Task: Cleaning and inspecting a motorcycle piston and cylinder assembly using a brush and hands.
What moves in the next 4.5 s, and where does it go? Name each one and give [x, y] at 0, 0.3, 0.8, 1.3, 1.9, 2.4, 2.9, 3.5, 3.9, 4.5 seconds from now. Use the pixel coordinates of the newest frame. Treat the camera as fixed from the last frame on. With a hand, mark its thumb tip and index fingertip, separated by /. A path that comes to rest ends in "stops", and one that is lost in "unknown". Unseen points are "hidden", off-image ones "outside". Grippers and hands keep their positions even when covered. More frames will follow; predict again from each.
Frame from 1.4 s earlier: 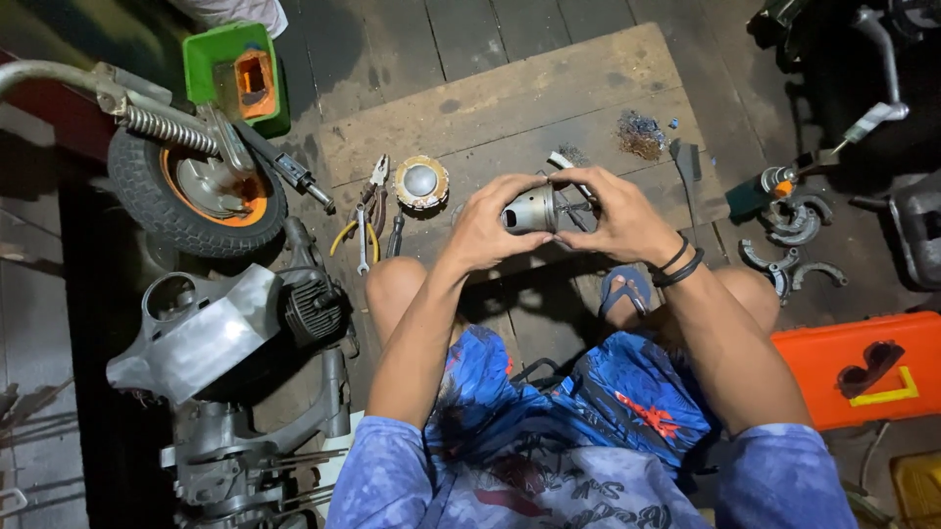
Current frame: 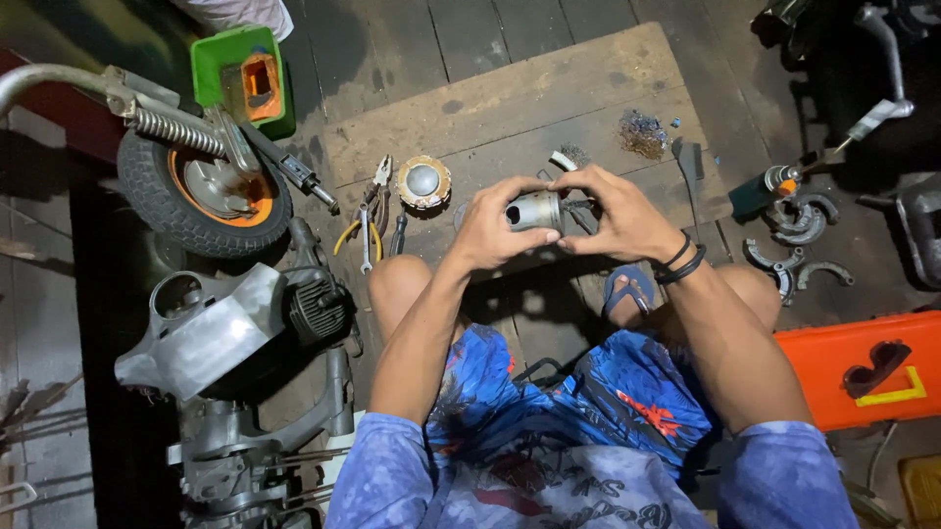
grey metal piston: [534, 212] [534, 211] [537, 211] [535, 210] [530, 203] [532, 213] [533, 215] [527, 196] [532, 202] [470, 195]
thin dark piston ring: hidden hidden hidden hidden hidden hidden hidden [593, 185] [610, 179] [584, 147]
left hand: [555, 237]/[548, 186] [556, 237]/[547, 185] [557, 239]/[550, 183] [554, 234]/[545, 183] [552, 221]/[541, 179] [553, 225]/[546, 188] [556, 230]/[549, 189] [532, 217]/[529, 170] [541, 224]/[536, 175] [492, 209]/[472, 170]
right hand: [562, 243]/[553, 179] [561, 240]/[553, 181] [562, 235]/[552, 177] [561, 236]/[550, 177] [557, 243]/[550, 180] [555, 244]/[549, 185] [555, 245]/[550, 187] [590, 179]/[594, 169] [590, 174]/[592, 168] [571, 153]/[578, 141]

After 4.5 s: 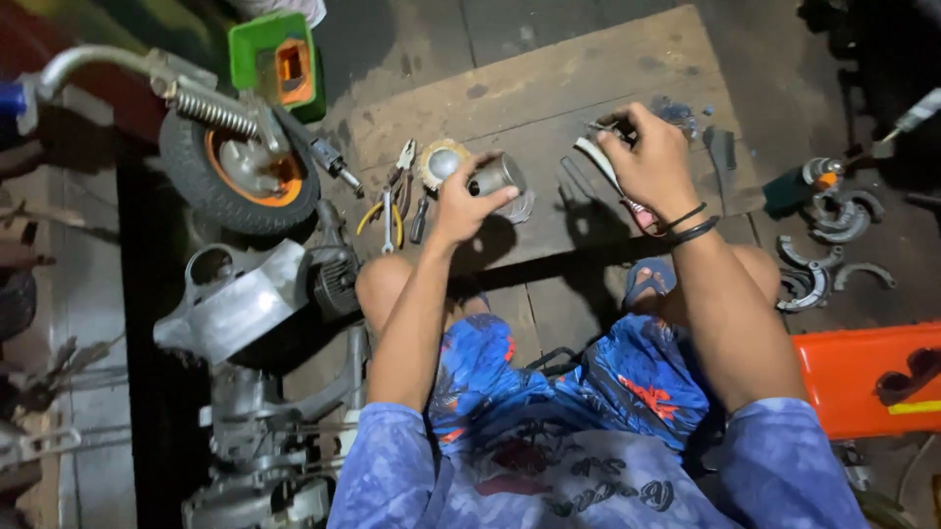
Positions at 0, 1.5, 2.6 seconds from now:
grey metal piston: [496, 178] [452, 222] [454, 228]
thin dark piston ring: [613, 131] [514, 200] hidden
left hand: [516, 192]/[498, 152] [459, 220]/[439, 208] [438, 184]/[429, 183]
right hand: [600, 137]/[608, 124] [525, 218]/[534, 203] [527, 217]/[535, 208]

